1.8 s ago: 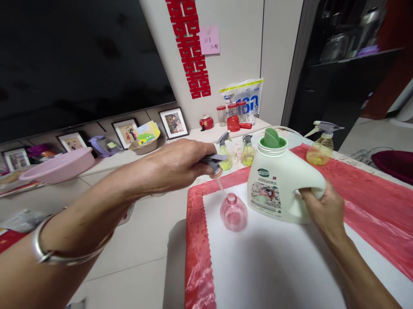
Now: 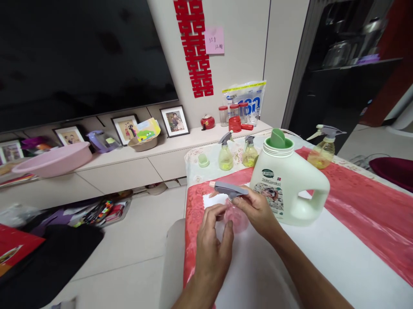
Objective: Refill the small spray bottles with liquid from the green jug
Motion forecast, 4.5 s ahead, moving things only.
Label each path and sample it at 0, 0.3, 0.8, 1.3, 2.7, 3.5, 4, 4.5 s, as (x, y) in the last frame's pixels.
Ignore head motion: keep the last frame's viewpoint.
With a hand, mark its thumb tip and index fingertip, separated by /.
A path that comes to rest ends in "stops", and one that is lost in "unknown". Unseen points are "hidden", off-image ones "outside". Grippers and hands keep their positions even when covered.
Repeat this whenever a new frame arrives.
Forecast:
pink translucent spray bottle: (236, 219) (236, 218) (238, 218) (240, 218) (234, 219) (234, 219) (235, 217) (228, 223)
grey spray head with pink nozzle: (230, 190) (231, 191) (234, 192) (236, 193) stops
left hand: (229, 219)/(230, 207) (229, 205)/(226, 195) (231, 203)/(230, 198) (232, 198)/(232, 197) (241, 212)/(234, 192) (242, 214)/(229, 192) (243, 214)/(225, 194) (213, 205)/(216, 197)
right hand: (234, 198)/(230, 197) (233, 200)/(228, 193) (236, 203)/(230, 195) (236, 203)/(231, 195) (237, 203)/(234, 199) (234, 205)/(234, 197) (234, 203)/(231, 199) (230, 206)/(228, 199)

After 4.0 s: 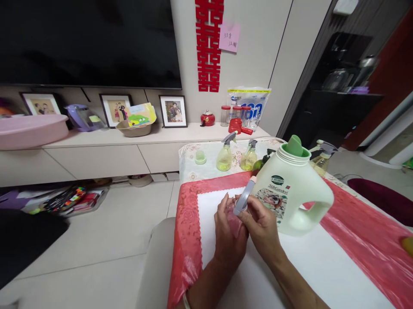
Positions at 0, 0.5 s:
left hand: (243, 220)/(225, 197) (213, 207)/(215, 198)

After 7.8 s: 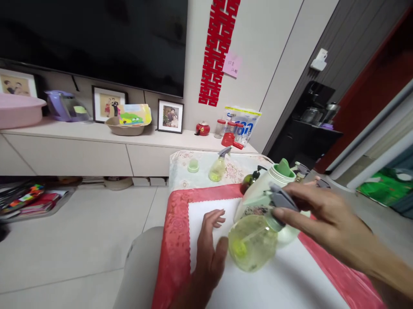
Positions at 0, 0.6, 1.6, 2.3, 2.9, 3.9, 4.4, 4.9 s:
large pale green detergent jug: (268, 202) (268, 202) (268, 202) (268, 202) (268, 202) (268, 202) (273, 204) (300, 230)
yellow translucent spray bottle: (253, 242) (240, 239) hidden (241, 242) (244, 243) (222, 220) stops
grey spray head with green trigger: (281, 204) (249, 205) (247, 205) (252, 202) (307, 181) (239, 267) stops
left hand: (224, 234)/(223, 214) (247, 258)/(234, 218) unknown
right hand: (279, 208)/(286, 211) (240, 222)/(245, 206) (239, 218)/(235, 195) (246, 219)/(235, 204) (294, 187)/(284, 165) (303, 240)/(311, 218) (289, 215)/(295, 209) (328, 218)/(315, 204)

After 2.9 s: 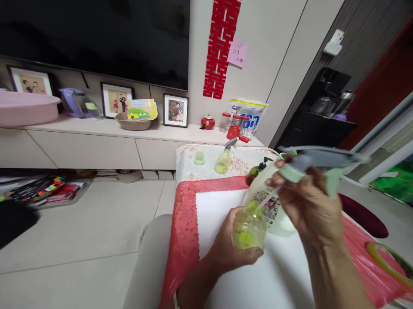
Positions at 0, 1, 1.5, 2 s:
large pale green detergent jug: (274, 196) (274, 196) (279, 193) (306, 216)
yellow translucent spray bottle: (249, 227) (227, 208) stops
grey spray head with green trigger: (316, 163) (244, 250) stops
left hand: (262, 253)/(249, 210) (235, 219)/(219, 197) (232, 220)/(218, 199) (231, 219)/(218, 198)
right hand: (302, 169)/(292, 149) (309, 226)/(318, 205) (295, 203)/(301, 198) (336, 206)/(323, 192)

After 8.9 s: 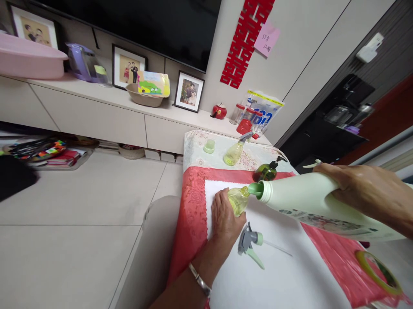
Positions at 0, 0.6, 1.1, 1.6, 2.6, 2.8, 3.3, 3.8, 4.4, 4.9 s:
large pale green detergent jug: (319, 206) (313, 200) (294, 190) (300, 188) stops
yellow translucent spray bottle: (237, 201) (236, 199) (235, 200) (235, 201) (243, 208) (243, 208) (244, 208) (245, 208) stops
grey spray head with green trigger: (249, 240) (249, 240) (249, 240) (249, 240) (375, 234) (372, 210) (292, 190) (265, 198) (262, 198) (256, 196)
left hand: (238, 212)/(230, 190) (240, 211)/(230, 189) (239, 211)/(229, 188) (241, 213)/(230, 188) (247, 221)/(239, 194) (247, 222)/(239, 195) (247, 222)/(240, 194) (248, 218)/(242, 195) (249, 219)/(242, 194) (251, 216)/(248, 192)
right hand: (339, 191)/(314, 176) (336, 192)/(327, 182) (307, 200)/(306, 198) (315, 222)/(325, 211) (345, 219)/(324, 199) (351, 199)/(340, 182) (275, 191)/(279, 180) (254, 204)/(254, 191) (255, 203)/(253, 193) (252, 199)/(253, 196)

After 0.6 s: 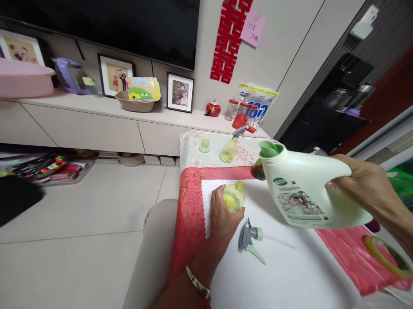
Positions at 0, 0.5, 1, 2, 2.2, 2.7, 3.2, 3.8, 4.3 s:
large pale green detergent jug: (306, 191) (290, 181) (293, 179) stops
yellow translucent spray bottle: (234, 197) (233, 197) (233, 198) (241, 205) (241, 205) (242, 205) (242, 205) stops
grey spray head with green trigger: (249, 238) (249, 238) (249, 238) (373, 221) (368, 197) (285, 182) (261, 193) (257, 193) (250, 192)
left hand: (238, 208)/(226, 186) (237, 208)/(225, 186) (240, 210)/(226, 186) (245, 217)/(235, 190) (245, 218)/(236, 191) (246, 218)/(237, 191) (247, 214)/(238, 191) (248, 215)/(239, 190) (249, 211)/(244, 188)
right hand: (333, 179)/(324, 170) (306, 190)/(306, 188) (315, 212)/(325, 199) (341, 208)/(320, 189) (345, 186)/(334, 169) (268, 185)/(272, 173) (249, 200)/(250, 187) (251, 199)/(249, 188) (247, 195)/(248, 191)

